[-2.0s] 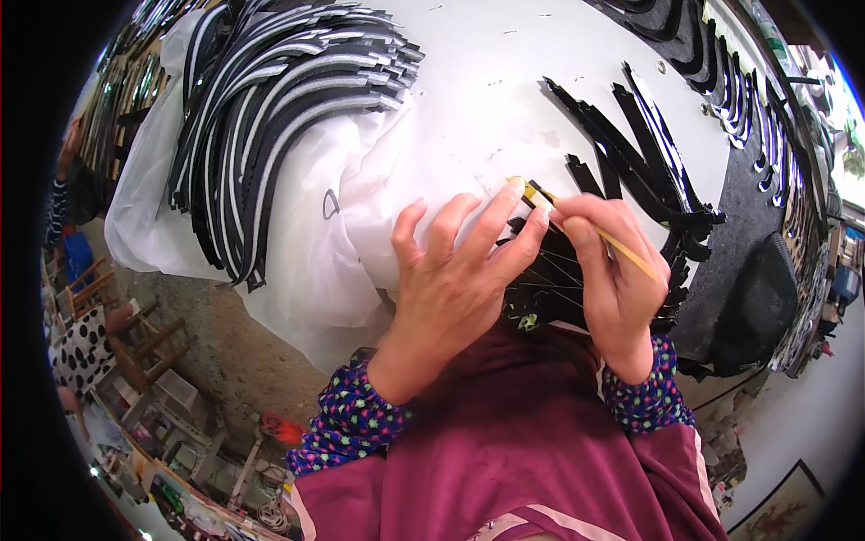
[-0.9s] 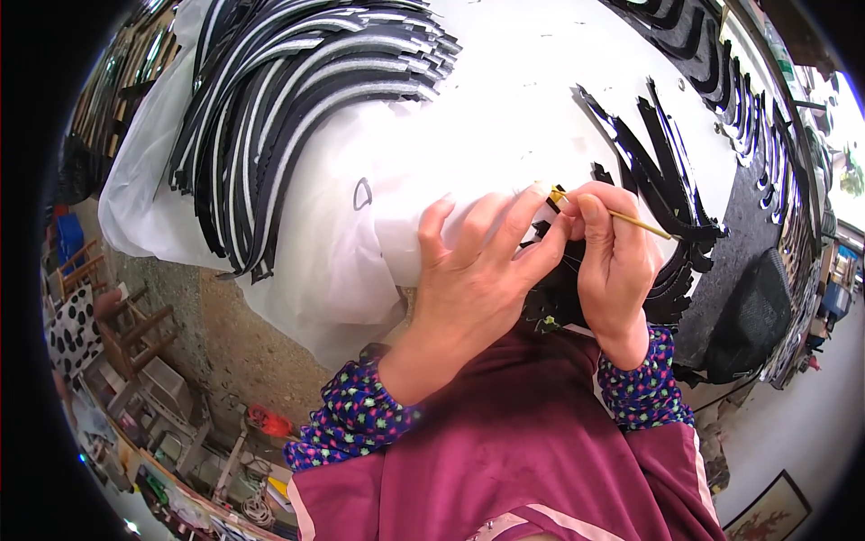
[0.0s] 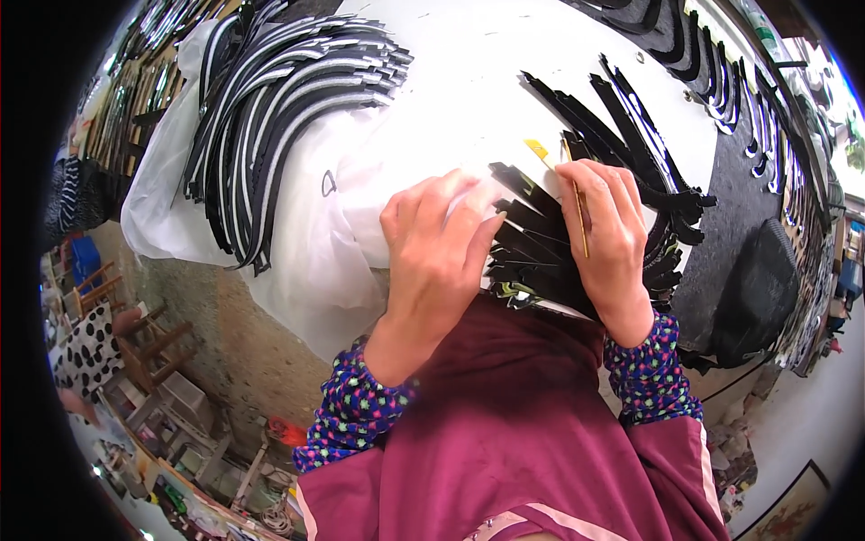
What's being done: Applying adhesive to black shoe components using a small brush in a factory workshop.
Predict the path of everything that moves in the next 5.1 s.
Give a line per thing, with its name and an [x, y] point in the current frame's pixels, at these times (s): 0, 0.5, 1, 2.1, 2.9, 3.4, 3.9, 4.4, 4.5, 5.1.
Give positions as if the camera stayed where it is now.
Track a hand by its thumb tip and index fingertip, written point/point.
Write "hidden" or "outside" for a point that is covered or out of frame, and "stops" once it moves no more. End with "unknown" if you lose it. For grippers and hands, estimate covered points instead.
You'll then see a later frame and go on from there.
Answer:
thin brass-colored applicator stick: [577, 200] [574, 197] [588, 205] [564, 249] [561, 247] [560, 253] stops
small white strip with yellow tip: [542, 153] [540, 152] [540, 155] [521, 208] stops
black shoe strip: [527, 189] [527, 189] [546, 158] [544, 170] stops
left hand: [490, 220]/[493, 190] [506, 237]/[519, 202] [524, 212]/[532, 185] [482, 266]/[509, 225] [496, 264]/[509, 232] [491, 262]/[509, 233] unknown
right hand: [567, 186]/[566, 164] [565, 186]/[567, 160] [563, 193]/[576, 170] [549, 237]/[552, 211] [550, 235]/[551, 210] [548, 238]/[548, 216] [550, 239]/[551, 217] stops

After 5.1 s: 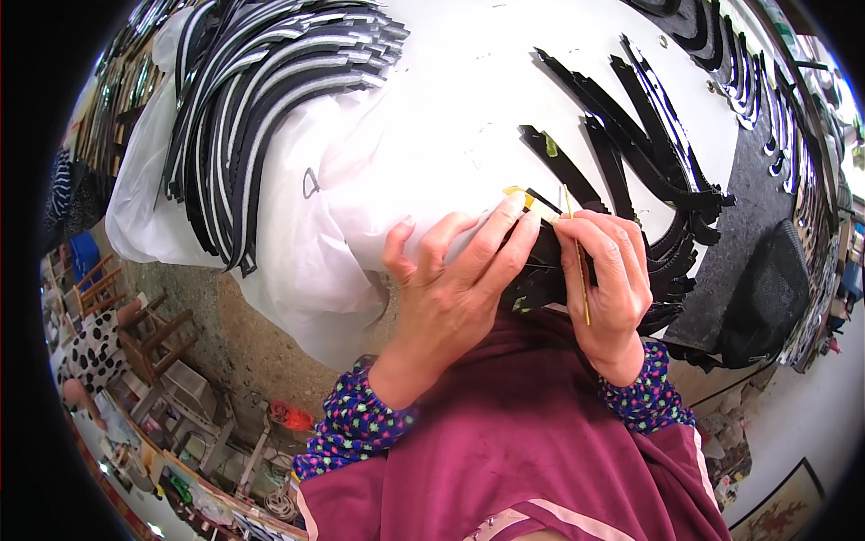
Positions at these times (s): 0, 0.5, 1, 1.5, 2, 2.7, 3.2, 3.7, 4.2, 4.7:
thin brass-colored applicator stick: [578, 254] [578, 255] [578, 256] [576, 254] [597, 253] [597, 224] [596, 221] [576, 234] [607, 213] [584, 243]
small white strip with yellow tip: [531, 202] [531, 201] [531, 202] [530, 201] [530, 200] [532, 200] [532, 198] [527, 196] [559, 169] [531, 200]
right hand: [565, 235]/[568, 216] [565, 238]/[566, 217] [566, 236]/[568, 217] [565, 235]/[568, 216] [573, 227]/[579, 212] [550, 208]/[550, 198] [545, 209]/[545, 199] [555, 220]/[556, 199] [589, 194]/[592, 177] [562, 219]/[566, 203]

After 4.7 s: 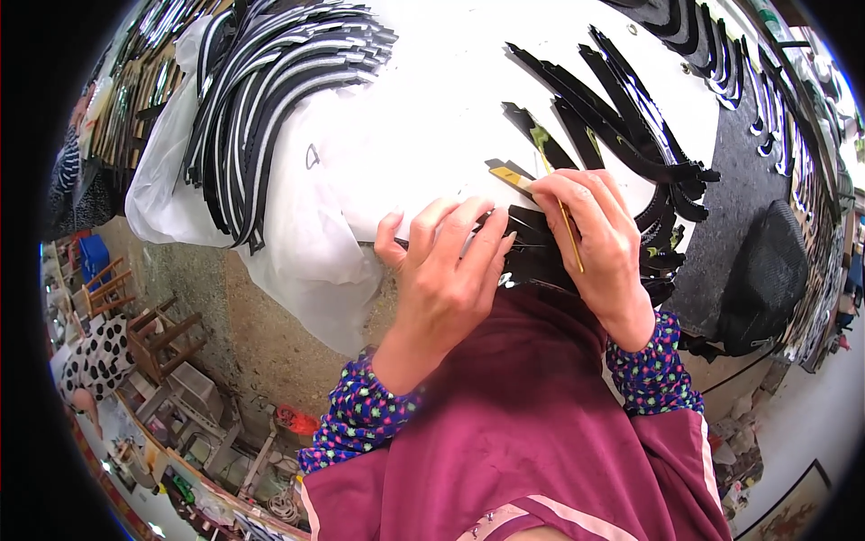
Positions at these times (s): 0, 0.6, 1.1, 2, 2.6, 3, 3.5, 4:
thin brass-colored applicator stick: [565, 216] [583, 195] [582, 192] [577, 226] [571, 237] stops
small white strip with yellow tip: [512, 179] [538, 154] [539, 153] [527, 192] [525, 196] stops
black shoe strip: [522, 184] [553, 140] hidden hidden hidden hidden hidden hidden
black shoe strip: hidden [533, 226] [541, 225] [537, 209] stops
left hand: [495, 244]/[500, 216] [491, 248]/[488, 224] [502, 211]/[499, 199] [488, 256]/[509, 215] [487, 259]/[506, 221] [496, 256]/[508, 228] unknown
right hand: [543, 196]/[544, 178] [567, 178]/[564, 161] [563, 178]/[568, 160] [564, 215]/[562, 192] [554, 227]/[552, 203] stops

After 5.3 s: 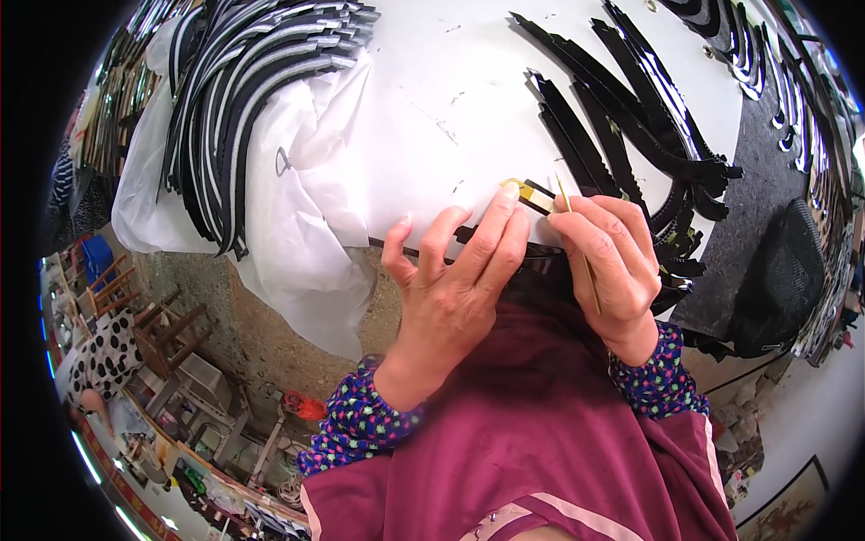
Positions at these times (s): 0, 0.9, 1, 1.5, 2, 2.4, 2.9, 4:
thin brass-colored applicator stick: [580, 243] [583, 243] [583, 243] [593, 236] [604, 214] [600, 218] [601, 209] [604, 199]
small white strip with yellow tip: [530, 193] [531, 193] [530, 193] [532, 194] [536, 191] [535, 190] [536, 189] [554, 152]
left hand: [479, 254]/[514, 218] [480, 255]/[520, 212] [481, 255]/[523, 212] [485, 255]/[529, 211] [507, 253]/[528, 215] [494, 251]/[536, 217] [508, 252]/[531, 213] [483, 241]/[477, 224]
right hand: [566, 231]/[562, 210] [572, 232]/[564, 209] [572, 233]/[564, 211] [573, 220]/[569, 203] [555, 199]/[546, 194] [555, 200]/[549, 192] [558, 197]/[551, 193] [582, 181]/[584, 165]

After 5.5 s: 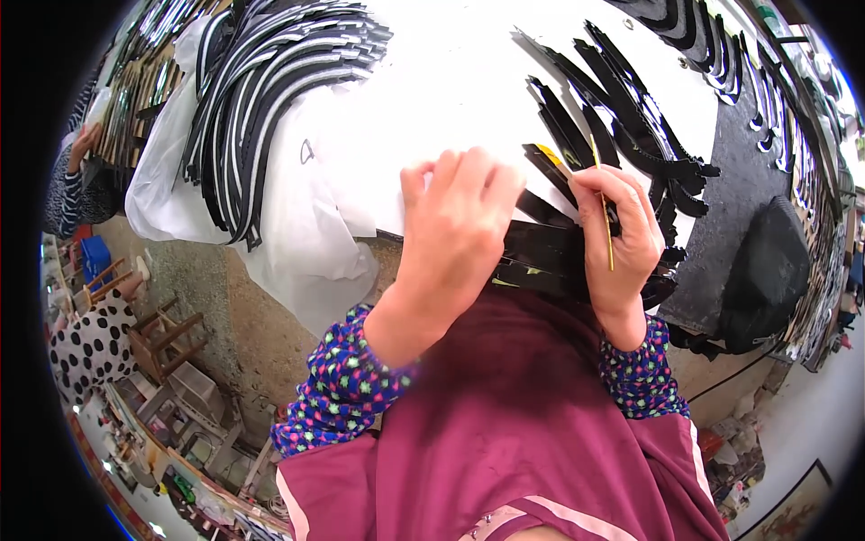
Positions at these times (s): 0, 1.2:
thin brass-colored applicator stick: [603, 203] [558, 231]
small white strip with yellow tip: [556, 161] [509, 189]
black shoe strip: [543, 210] [521, 206]
left hand: [499, 188]/[506, 178] [485, 247]/[502, 202]
right hand: [579, 185]/[581, 173] [542, 228]/[532, 202]

